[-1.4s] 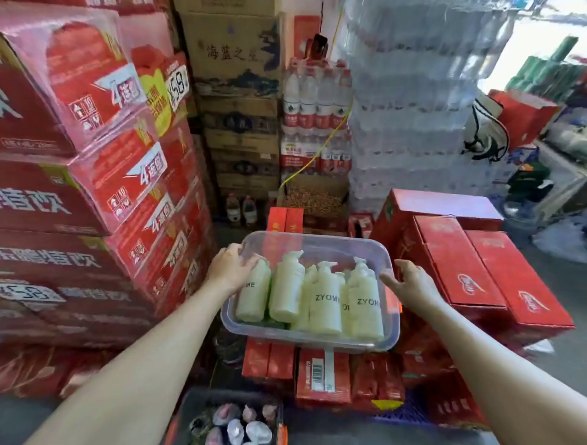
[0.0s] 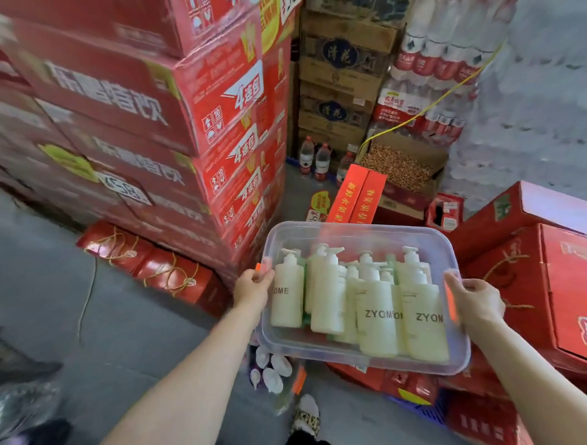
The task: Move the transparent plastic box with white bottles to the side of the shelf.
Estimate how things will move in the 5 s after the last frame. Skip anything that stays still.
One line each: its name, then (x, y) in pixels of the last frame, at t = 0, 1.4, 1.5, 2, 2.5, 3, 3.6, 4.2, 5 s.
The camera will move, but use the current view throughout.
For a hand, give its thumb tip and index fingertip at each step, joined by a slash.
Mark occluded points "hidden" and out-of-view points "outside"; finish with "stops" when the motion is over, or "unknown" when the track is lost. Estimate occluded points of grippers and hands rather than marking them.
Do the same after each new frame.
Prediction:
transparent plastic box of white bottles: (362, 298) outside outside outside outside outside outside outside outside
white ZYOME pump bottle: (424, 317) outside outside outside outside outside outside outside outside
white ZYOME pump bottle: (376, 314) outside outside outside outside outside outside outside outside
white ZYOME pump bottle: (328, 295) outside outside outside outside outside outside outside outside
white ZYOME pump bottle: (397, 312) outside outside outside outside outside outside outside outside
left hand: (272, 269)/(267, 280) outside outside outside outside outside outside outside outside
right hand: (451, 270)/(450, 290) (28, 210)/(38, 223) (11, 193)/(23, 207) outside outside outside outside outside outside

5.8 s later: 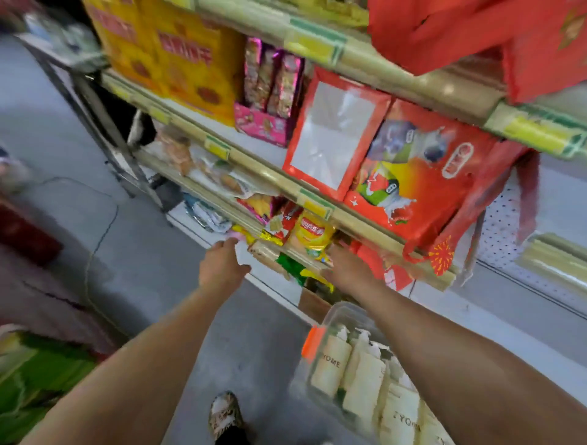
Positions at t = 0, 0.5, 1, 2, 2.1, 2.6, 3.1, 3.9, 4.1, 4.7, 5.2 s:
left hand: (248, 268)/(234, 243) outside outside outside outside outside outside outside outside outside outside
right hand: (323, 273)/(327, 255) (62, 87)/(84, 69) outside outside outside outside outside outside outside outside/(1, 143) outside

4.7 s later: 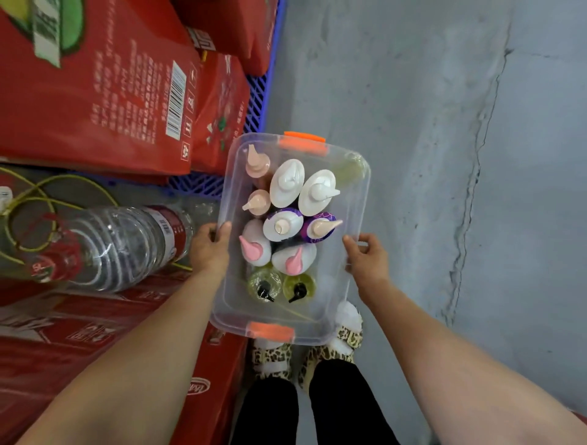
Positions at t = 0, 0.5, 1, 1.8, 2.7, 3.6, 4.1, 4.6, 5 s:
transparent plastic box of assorted colored bottles: (290, 239) (295, 267) (389, 428) hidden hidden hidden hidden hidden hidden
left hand: (226, 222)/(223, 232) (237, 254)/(226, 262) (280, 381)/(255, 411) unknown
right hand: (346, 237)/(350, 243) (361, 245)/(370, 256) (508, 380)/(522, 395) unknown

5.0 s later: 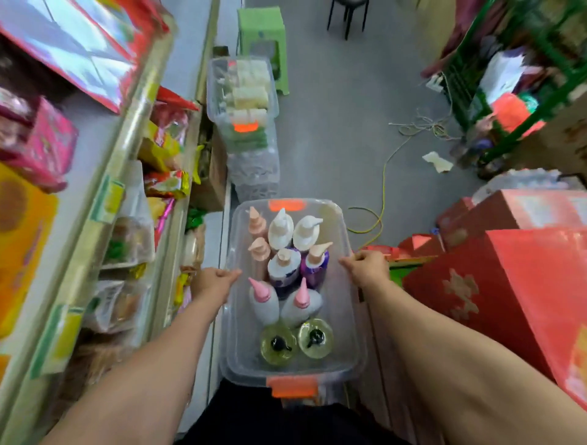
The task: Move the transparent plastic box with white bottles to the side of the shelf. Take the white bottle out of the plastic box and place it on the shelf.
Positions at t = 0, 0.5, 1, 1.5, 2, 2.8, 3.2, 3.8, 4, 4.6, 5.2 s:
transparent plastic box of assorted colored bottles: (291, 294) (292, 166) (337, 103) (353, 61) (341, 10) outside outside outside outside stops
left hand: (240, 271)/(231, 286) (263, 146)/(252, 147) (305, 93)/(299, 97) (325, 57)/(320, 57) (316, 7)/(313, 7) outside outside outside outside outside outside
right hand: (338, 258)/(351, 271) (341, 157)/(345, 166) (370, 95)/(376, 98) (382, 50)/(387, 50) (367, 5)/(369, 6) outside outside outside outside outside outside

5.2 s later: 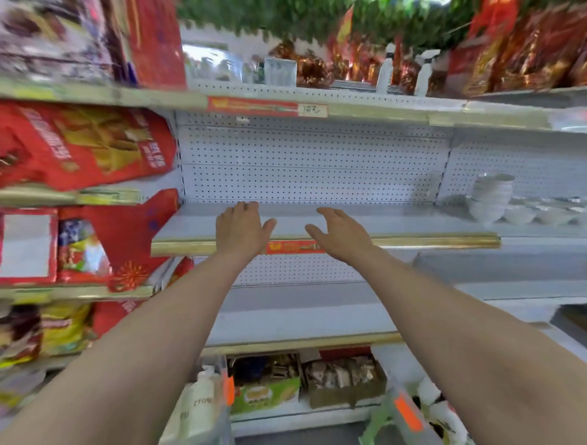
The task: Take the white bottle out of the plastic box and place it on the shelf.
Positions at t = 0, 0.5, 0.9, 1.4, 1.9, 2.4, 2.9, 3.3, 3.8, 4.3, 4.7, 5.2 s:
white ZYOME pump bottle: (203, 402) (203, 402) (203, 402) (203, 402) (198, 403) (196, 397) (196, 383) (183, 297) (173, 208) (184, 192) (185, 184) (180, 167)
white ZYOME pump bottle: (184, 410) (184, 410) (184, 410) (184, 410) (170, 423) (173, 422) (171, 409) (170, 319) (161, 237) (170, 233) (172, 230) (189, 214)
left hand: (272, 218)/(254, 205) (122, 290)/(110, 284) (127, 362)/(117, 361) (171, 394)/(156, 400) (177, 405)/(152, 411) (180, 405)/(159, 420) (174, 399)/(168, 407) (161, 312)/(168, 314) (144, 231)/(165, 235) (167, 221)/(175, 229) (174, 218)/(176, 223) (190, 203)/(191, 207)
right hand: (308, 224)/(319, 206) (172, 282)/(194, 269) (176, 348)/(197, 358) (190, 374)/(213, 372) (187, 392)/(203, 383) (185, 394)/(206, 380) (193, 376)/(217, 369) (197, 283)/(210, 290) (194, 194)/(203, 204) (188, 192)/(203, 188) (180, 186)/(194, 186) (199, 175)/(204, 185)

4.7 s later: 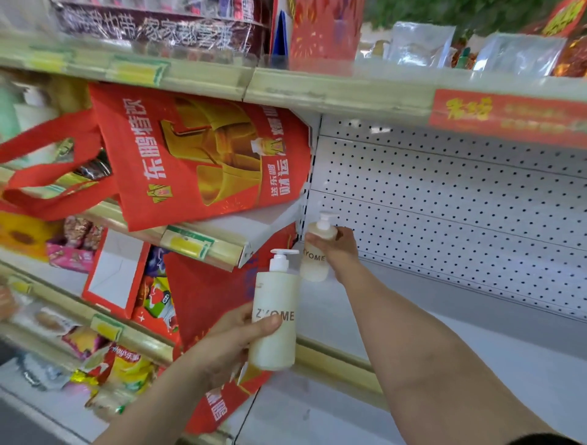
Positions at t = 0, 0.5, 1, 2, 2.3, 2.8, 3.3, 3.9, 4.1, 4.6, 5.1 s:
white ZYOME pump bottle: (316, 252) (320, 228) (320, 228) (319, 244) (319, 237) (308, 258) (308, 258) (308, 258) hidden hidden hidden
white ZYOME pump bottle: (274, 317) (307, 290) (356, 274) (348, 257) (350, 259) (350, 259) (350, 259) (350, 259) hidden hidden hidden
left hand: (282, 327)/(284, 314) (316, 295)/(313, 288) (356, 260)/(340, 258) (334, 245)/(314, 228) (346, 248)/(307, 216) (248, 256)/(237, 225) (174, 382)/(169, 337) outside outside outside outside
right hand: (303, 234)/(322, 233) (338, 226)/(339, 238) (361, 253)/(358, 255) (346, 250)/(356, 233) (364, 236)/(397, 217) (310, 286)/(340, 248) (233, 410)/(276, 365) outside outside outside outside

